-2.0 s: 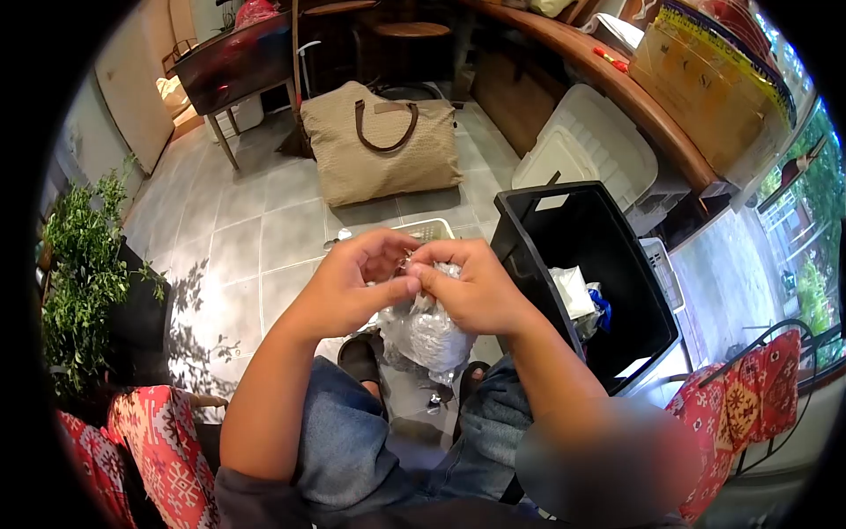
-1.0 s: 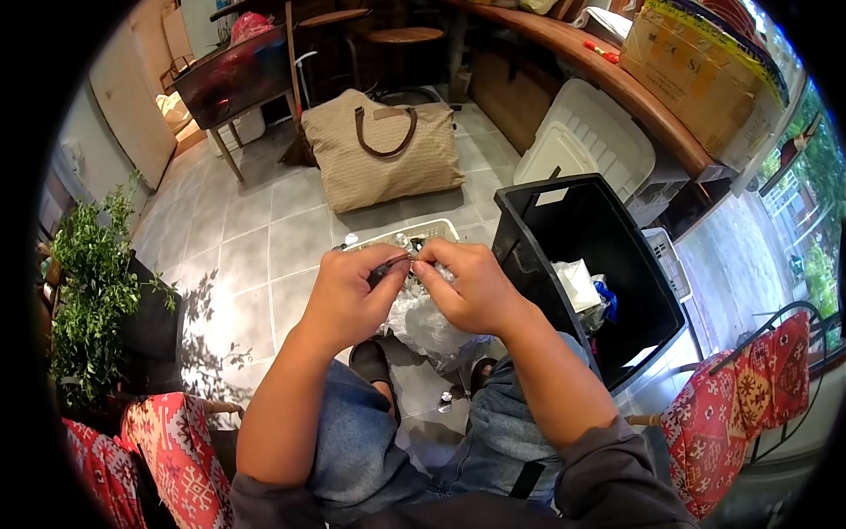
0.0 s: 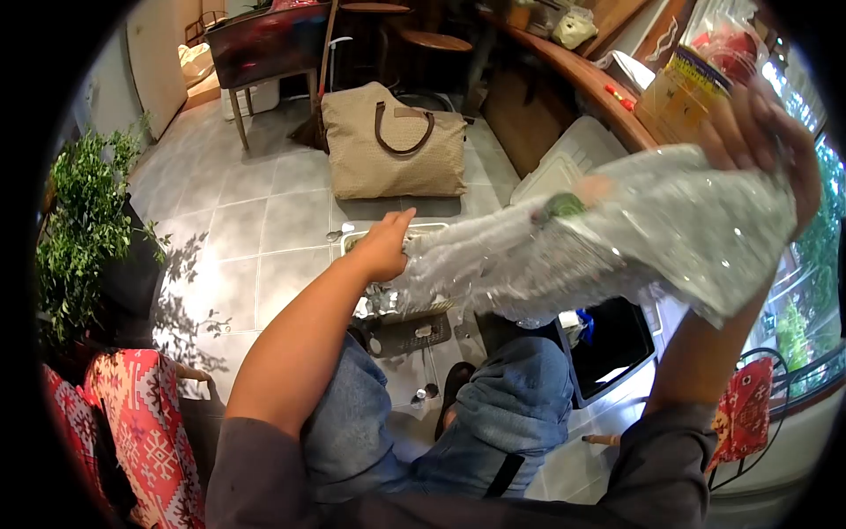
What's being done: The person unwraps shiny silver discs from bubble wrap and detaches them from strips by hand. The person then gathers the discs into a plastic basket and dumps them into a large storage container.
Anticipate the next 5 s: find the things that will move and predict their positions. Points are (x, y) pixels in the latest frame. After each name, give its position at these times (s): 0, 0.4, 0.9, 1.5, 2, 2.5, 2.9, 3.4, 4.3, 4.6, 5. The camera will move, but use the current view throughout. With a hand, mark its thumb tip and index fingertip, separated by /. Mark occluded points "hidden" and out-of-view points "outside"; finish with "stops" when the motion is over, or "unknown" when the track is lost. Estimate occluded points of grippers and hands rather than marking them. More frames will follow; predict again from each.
silver sequined fabric: (608, 238) (637, 309) (612, 349) (584, 365) (586, 375) (587, 386) (581, 406) (519, 389) (607, 365) (600, 373) (582, 374)
strand of silver discs: hidden (742, 332) (658, 374) (643, 396) (658, 420) (641, 428) (622, 467) (609, 454) (588, 430) (559, 406) (555, 390)
left hand: (403, 262)/(413, 215) (426, 292)/(424, 288) (412, 200)/(416, 212) (391, 234)/(380, 223) (470, 333)/(467, 327) (487, 346)/(504, 339) (474, 362)/(484, 352) (475, 304)/(473, 305) (250, 170)/(257, 170) (474, 310)/(469, 299) (542, 387)/(543, 375)

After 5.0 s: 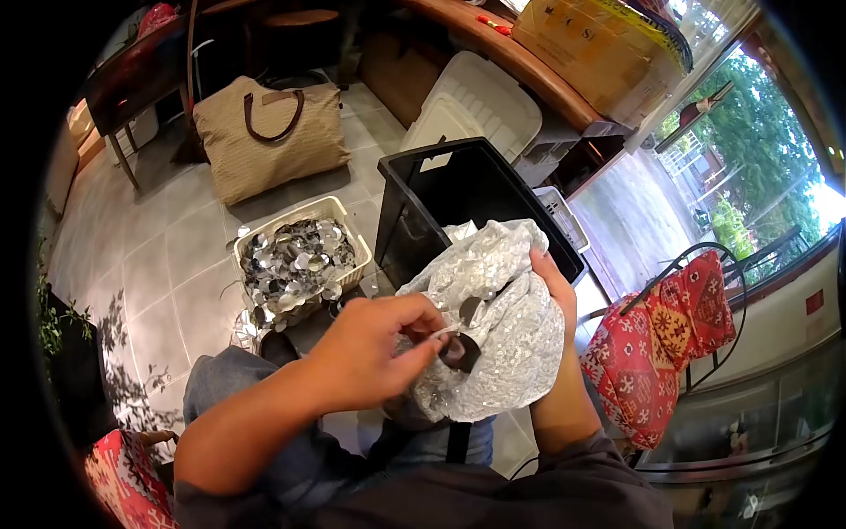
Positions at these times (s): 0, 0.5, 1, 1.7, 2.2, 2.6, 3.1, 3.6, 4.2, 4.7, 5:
silver sequined fabric: (492, 317) (437, 322) (423, 332) (426, 326) (427, 325) (431, 326) (440, 324) (431, 327) (417, 335) (403, 335) (414, 331)
strand of silver discs: (459, 346) (404, 351) (402, 346) (400, 340) (393, 345) (397, 345) hidden hidden hidden (370, 348) (378, 347)
left hand: (437, 349)/(434, 334) (377, 336)/(391, 325) (402, 365)/(401, 343) (394, 345)/(395, 335) (400, 353)/(396, 341) (406, 354)/(399, 351) (415, 334)/(408, 335) (418, 362)/(412, 366) (283, 188)/(289, 197) (344, 323)/(352, 299) (389, 365)/(383, 348)
right hand: (535, 250)/(511, 235) (461, 313)/(484, 264) (438, 364)/(432, 318) (441, 359)/(415, 336) (419, 359)/(421, 352) (423, 360)/(425, 353) (429, 356)/(427, 346) (442, 328)/(438, 319) (411, 384)/(409, 359) (429, 371)/(412, 368) (439, 367)/(433, 364)

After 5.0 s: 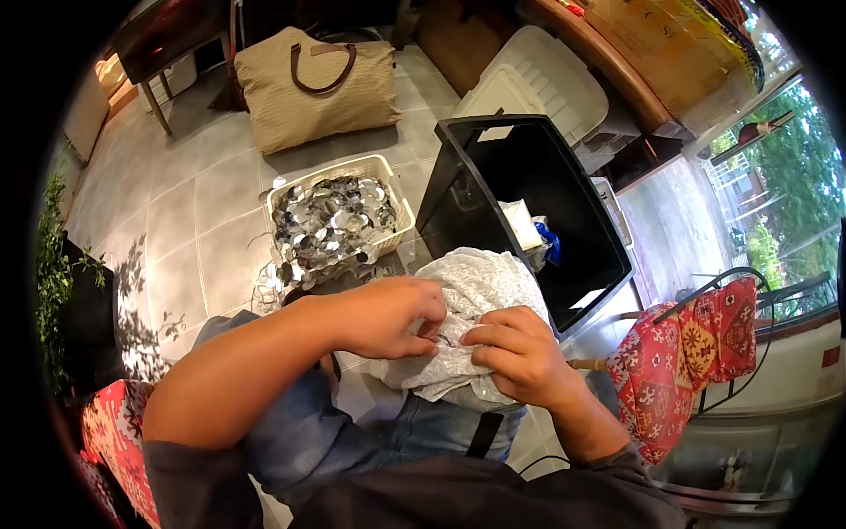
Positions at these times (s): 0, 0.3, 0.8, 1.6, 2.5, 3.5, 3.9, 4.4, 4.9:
silver sequined fabric: (465, 317) (478, 311) (474, 325) (490, 326) (488, 324) (471, 323) (456, 326) (503, 367) (472, 352)
strand of silver discs: (424, 331) (437, 331) (444, 313) (443, 328) (441, 316) hidden hidden hidden hidden
left hand: (432, 352)/(427, 332) (443, 322)/(432, 316) (436, 307)/(455, 295) (460, 319)/(453, 326) (452, 321)/(464, 299) (419, 259)/(418, 256) (347, 175)/(342, 145) (401, 335)/(420, 309) (369, 294)/(393, 270)
right hand: (486, 360)/(482, 357) (470, 364)/(483, 352) (478, 340)/(469, 328) (479, 341)/(478, 336) (479, 331)/(478, 327) (486, 340)/(484, 336) (478, 347)/(477, 342) (667, 414)/(665, 403) (436, 334)/(434, 295)

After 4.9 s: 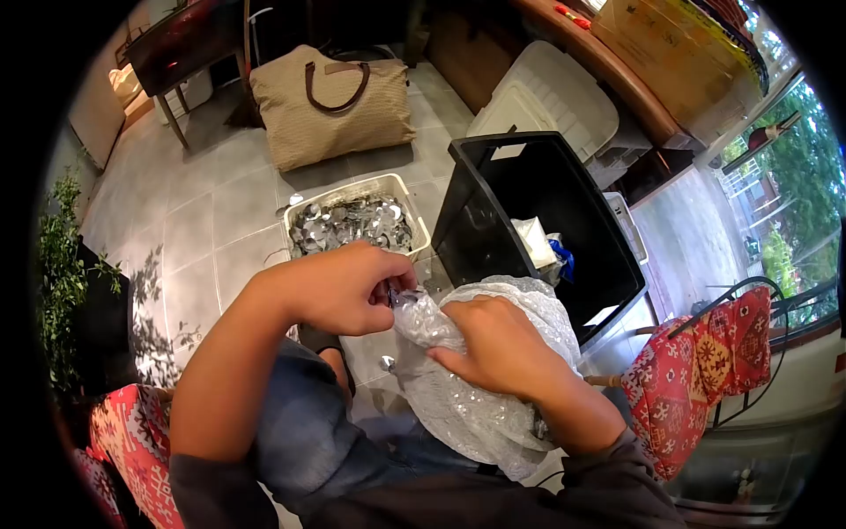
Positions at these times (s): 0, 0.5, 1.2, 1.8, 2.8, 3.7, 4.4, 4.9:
silver sequined fabric: (482, 370) (454, 372) (456, 372) (467, 368) (523, 397) (533, 369) (534, 369) (518, 369)
strand of silver discs: hidden (441, 324) (441, 297) (429, 287) (516, 332) (507, 367) hidden hidden
left hand: (382, 313)/(407, 290) (423, 315)/(443, 292) (417, 277)/(413, 283) (402, 227)/(399, 238) (511, 341)/(510, 322) (494, 376)/(514, 351) (492, 382)/(505, 377) (447, 328)/(454, 326)
right hand: (448, 352)/(447, 315) (486, 362)/(459, 365) (505, 345)/(480, 347) (466, 398)/(452, 359) (525, 337)/(527, 306) (525, 389)/(528, 379) (511, 398)/(514, 392) (537, 395)/(536, 393)

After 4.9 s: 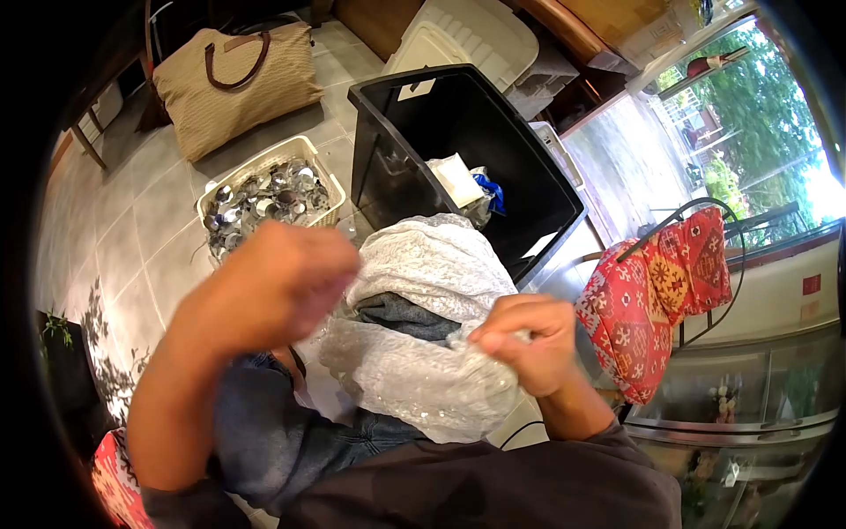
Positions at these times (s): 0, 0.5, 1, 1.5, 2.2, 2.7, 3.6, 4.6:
silver sequined fabric: (423, 324) (422, 320) (411, 323) (449, 335) (195, 164) (139, 222) hidden hidden
strand of silver discs: hidden (228, 170) (192, 121) hidden hidden hidden hidden hidden
left hand: (343, 286)/(348, 283) (229, 100)/(232, 95) unknown
right hand: (467, 347)/(467, 345) (410, 405)/(392, 346) (481, 367)/(463, 348) (517, 343)/(510, 297) (270, 201)/(272, 141) (192, 308)/(167, 250) (247, 244)/(240, 219) (345, 129)/(345, 128)

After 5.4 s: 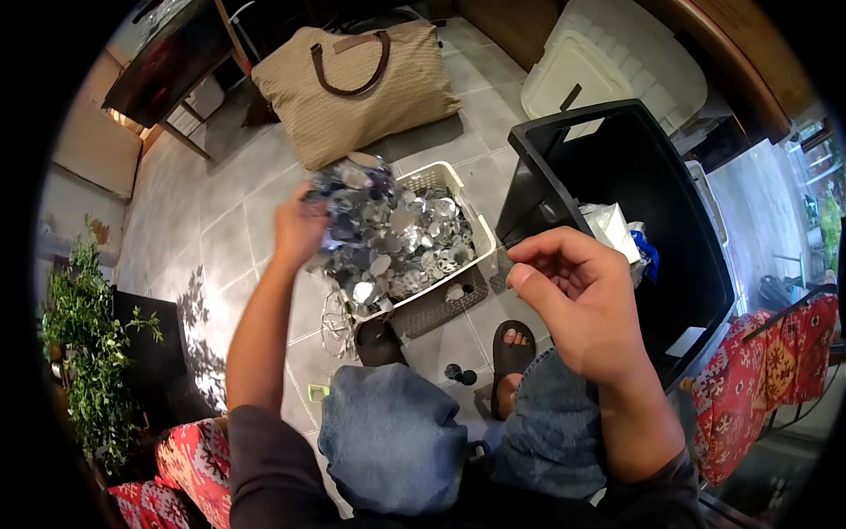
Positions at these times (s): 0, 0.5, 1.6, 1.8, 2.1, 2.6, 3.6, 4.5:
tangled bunch of silver disc garlands: (360, 222) (248, 287) (269, 316) (275, 308) (279, 307) (268, 304) stops
tangle of white ribbon strips: (337, 324) (337, 324) (337, 324) (335, 327) (333, 331) (329, 336) hidden (165, 328)
left hand: (324, 214)/(321, 191) (198, 292)/(189, 293) (369, 295)/(365, 279) (326, 313)/(301, 288) (329, 302)/(322, 286) (322, 326)/(301, 309) unknown
right hand: (515, 272)/(513, 258) (497, 267)/(495, 257) (462, 315)/(462, 300) (465, 335)/(464, 315) (443, 346)/(446, 319) (445, 354)/(444, 327) (296, 514)/(245, 339) (569, 396)/(502, 329)

